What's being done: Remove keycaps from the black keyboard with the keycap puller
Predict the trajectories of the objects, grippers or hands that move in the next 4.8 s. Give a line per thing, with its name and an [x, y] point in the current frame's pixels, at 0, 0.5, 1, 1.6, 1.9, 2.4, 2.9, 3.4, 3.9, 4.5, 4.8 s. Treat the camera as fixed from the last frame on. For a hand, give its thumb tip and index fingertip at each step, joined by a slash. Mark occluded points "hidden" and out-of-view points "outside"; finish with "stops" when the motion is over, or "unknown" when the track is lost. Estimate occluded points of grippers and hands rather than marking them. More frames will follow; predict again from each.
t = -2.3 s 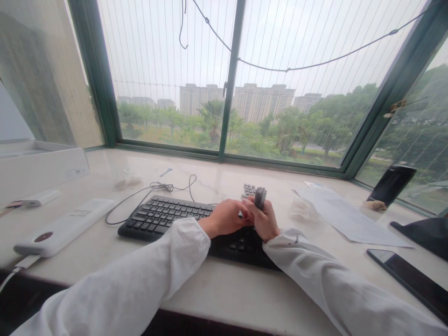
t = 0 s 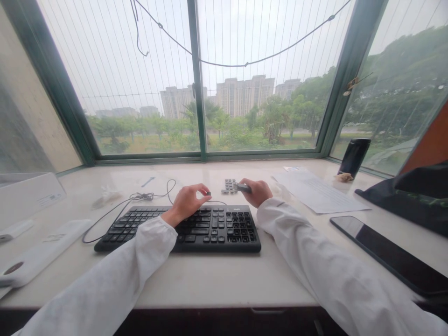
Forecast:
small black keycap: [209, 194] [216, 179] [221, 181] [221, 182] [220, 182] hidden hidden hidden hidden hidden hidden
left hand: [211, 197]/[209, 194] [217, 181]/[215, 179] [221, 182]/[220, 180] [222, 183]/[220, 181] [222, 183]/[220, 180] [222, 181]/[220, 180] [228, 214]/[227, 215] [231, 222]/[230, 219] [229, 219]/[229, 219] stops
right hand: [242, 189]/[239, 188] [248, 183]/[249, 185] stops

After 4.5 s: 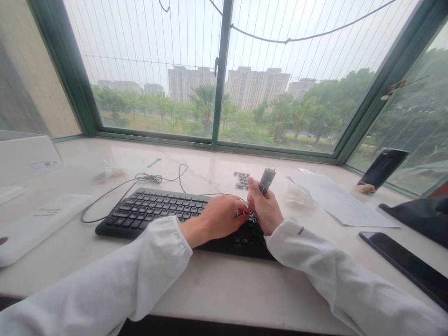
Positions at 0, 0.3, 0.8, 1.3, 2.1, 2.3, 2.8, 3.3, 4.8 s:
dark gray keycap puller: [265, 184] [267, 183] [277, 183] [271, 184] [270, 182] [264, 188] [263, 208] [263, 197] [252, 194]
left hand: [247, 215]/[249, 217] [247, 215]/[250, 216] [249, 218]/[251, 217] [244, 215]/[251, 217] [247, 216]/[251, 218] [249, 218]/[250, 219] [246, 215]/[247, 217] [245, 205]/[241, 208] [238, 204]/[236, 198]
right hand: [250, 178]/[256, 198] [252, 178]/[256, 197] [260, 176]/[265, 198] [255, 179]/[260, 199] [254, 177]/[259, 198] [245, 186]/[250, 206] [240, 202]/[247, 219] [252, 206]/[249, 200] [246, 199]/[245, 197]

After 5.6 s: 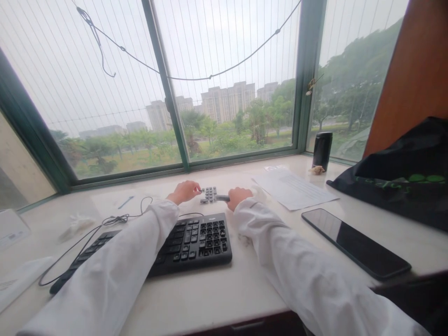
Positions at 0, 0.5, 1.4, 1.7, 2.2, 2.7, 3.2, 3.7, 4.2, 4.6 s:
dark gray keycap puller: [223, 198] [223, 199] [222, 200] [223, 196] [225, 179] [214, 197] [211, 201] [212, 199] [191, 221] [196, 241]
left hand: [201, 193]/[200, 192] [204, 193]/[203, 192] [204, 193]/[203, 193] [202, 190]/[201, 190] [201, 235]/[202, 229] [203, 250]/[205, 237] [203, 249]/[205, 238] [203, 249]/[204, 238] [201, 240]/[200, 236] [199, 238]/[196, 242]
right hand: [228, 202]/[231, 199] [228, 204]/[230, 200] [228, 204]/[230, 200] [225, 200]/[229, 199] [212, 178]/[218, 195] [199, 198]/[211, 215] [197, 201]/[206, 217] [199, 196]/[209, 212] [177, 223]/[190, 236] [176, 235]/[191, 248]

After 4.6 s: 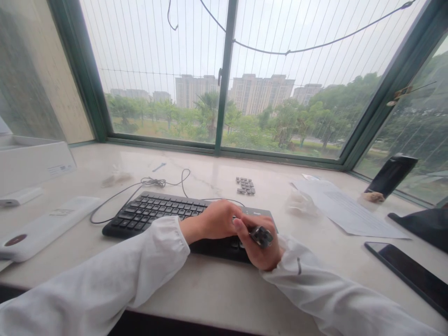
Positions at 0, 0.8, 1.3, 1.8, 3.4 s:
dark gray keycap puller: [260, 235] [292, 181] [244, 228] [242, 279] [359, 299]
left hand: [245, 228]/[239, 231] [251, 230]/[251, 229] [239, 216]/[239, 221] [244, 208]/[241, 213] [242, 208]/[241, 211]
right hand: [236, 221]/[250, 240] [278, 175]/[290, 189] [242, 225]/[244, 230] [232, 254]/[246, 257] [297, 281]/[319, 302]

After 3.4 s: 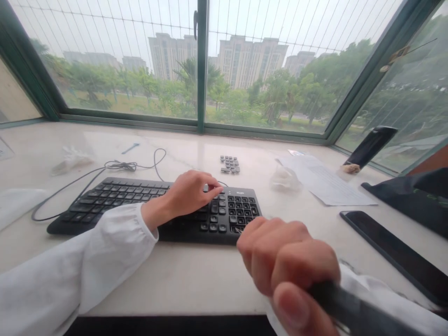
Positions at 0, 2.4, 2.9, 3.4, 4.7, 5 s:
dark gray keycap puller: [350, 309] [375, 183] [366, 167] [400, 163] [372, 188] [413, 168]
right hand: [269, 295]/[296, 300] [306, 165]/[320, 213] [302, 159]/[311, 199] [321, 156]/[330, 195] [293, 178]/[306, 218] [326, 154]/[331, 197]

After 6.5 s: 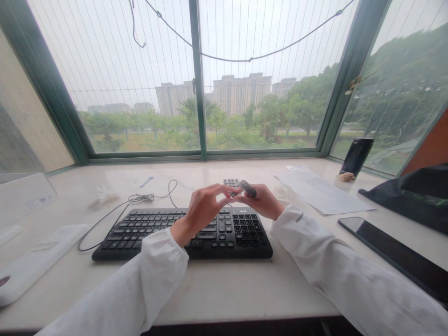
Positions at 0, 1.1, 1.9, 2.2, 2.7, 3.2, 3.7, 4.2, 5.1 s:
left hand: [235, 198]/[235, 192] [235, 203]/[234, 198] [233, 204]/[228, 197] [234, 204]/[227, 198] [234, 204]/[231, 196] [235, 203]/[233, 195] [235, 203]/[233, 194] [229, 201]/[227, 195] [223, 183]/[222, 182]
right hand: [234, 199]/[234, 197] [233, 204]/[231, 203] [234, 199]/[236, 205] [234, 200]/[238, 207] [234, 201]/[237, 208] [236, 197]/[246, 206] [238, 190]/[236, 200] [251, 192]/[249, 195] [257, 187]/[257, 191]

